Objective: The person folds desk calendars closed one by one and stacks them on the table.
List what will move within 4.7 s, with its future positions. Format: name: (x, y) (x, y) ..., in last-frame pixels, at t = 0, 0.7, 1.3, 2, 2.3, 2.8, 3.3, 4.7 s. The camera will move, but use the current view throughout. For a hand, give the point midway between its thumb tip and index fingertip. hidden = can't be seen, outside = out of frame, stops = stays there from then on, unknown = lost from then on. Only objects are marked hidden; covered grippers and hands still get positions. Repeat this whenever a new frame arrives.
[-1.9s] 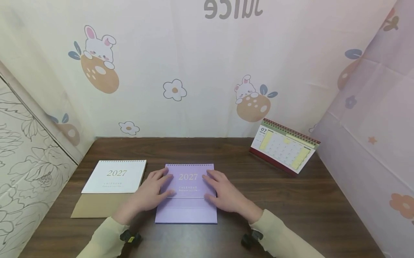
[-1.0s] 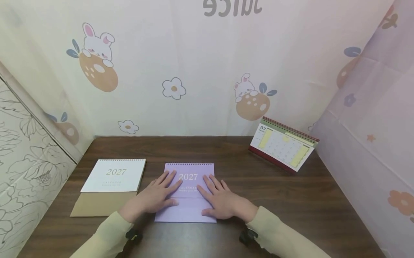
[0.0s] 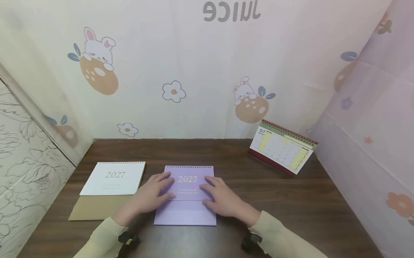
purple desk calendar: (187, 195) (187, 195) (186, 194) (184, 191) (184, 191) (183, 189) (177, 188) (140, 195)
left hand: (179, 188) (172, 185) (175, 183) (172, 174) (169, 172) (166, 172) (160, 170) (127, 177)
right hand: (207, 195) (215, 190) (213, 193) (213, 194) (213, 194) (216, 183) (214, 180) (177, 185)

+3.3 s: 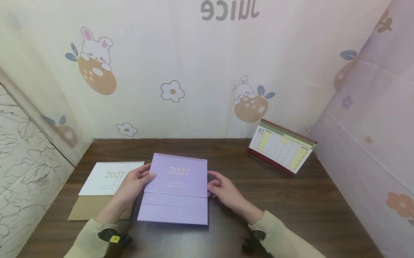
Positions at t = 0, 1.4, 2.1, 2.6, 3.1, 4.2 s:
purple desk calendar: (176, 188) (139, 196) (125, 194) (118, 191) (115, 191) (112, 191)
left hand: (158, 170) (126, 177) (112, 174) (103, 171) unknown
right hand: (213, 180) (176, 185) (160, 184) (151, 180) (147, 178) (143, 186)

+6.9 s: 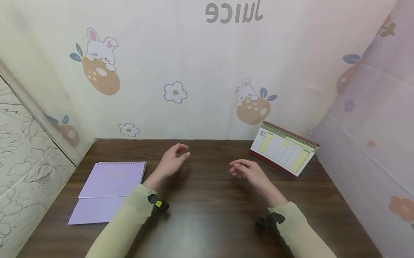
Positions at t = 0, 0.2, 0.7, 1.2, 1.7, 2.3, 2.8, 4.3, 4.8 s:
red desk calendar: (283, 150) (283, 150) (283, 150) (283, 150) (283, 150) (284, 149) (285, 149) (263, 153) (252, 154)
left hand: (194, 151) (207, 150) (228, 150) (246, 142) (258, 137) (269, 140) (269, 141) (245, 144) (234, 145)
right hand: (239, 164) (250, 165) (270, 164) (299, 161) (321, 161) (320, 155) (314, 153) (294, 157) (281, 160)

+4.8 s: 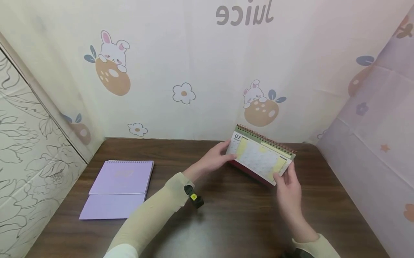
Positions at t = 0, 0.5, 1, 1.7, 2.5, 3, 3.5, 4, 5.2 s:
red desk calendar: (260, 156) (242, 158) (228, 159) (210, 165) (193, 172) (190, 174) stops
left hand: (241, 147) (225, 150) (209, 152) (192, 155) (176, 156) (173, 158) (172, 147) (180, 141) (182, 144)
right hand: (289, 163) (273, 166) (256, 169) (236, 178) (215, 191) (212, 194) (221, 194) (224, 193) (224, 186)

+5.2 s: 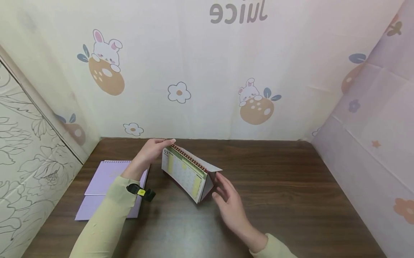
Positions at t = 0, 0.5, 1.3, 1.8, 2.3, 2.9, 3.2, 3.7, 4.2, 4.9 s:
left hand: (178, 143) (178, 139) (175, 133) (170, 131) (167, 132) (158, 134) (154, 137) (152, 141) (154, 143) (158, 148)
right hand: (220, 184) (224, 171) (224, 158) (221, 159) (218, 163) (211, 172) (209, 175) (209, 177) stops

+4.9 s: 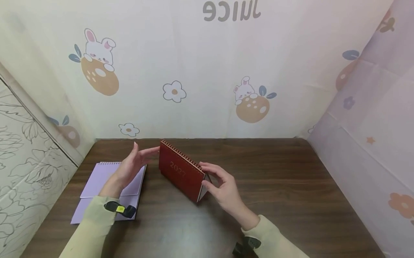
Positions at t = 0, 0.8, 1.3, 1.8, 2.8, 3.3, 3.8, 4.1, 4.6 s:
red desk calendar: (182, 171) (183, 171) (183, 171) (183, 170) (184, 171) (183, 173) (183, 175) (183, 179) (183, 183)
left hand: (154, 147) (167, 153) (169, 153) (168, 149) (168, 146) (168, 147) (168, 149) (167, 152) (168, 160)
right hand: (207, 176) (212, 176) (213, 178) (212, 176) (214, 172) (213, 169) (215, 168) (215, 168) (214, 171)

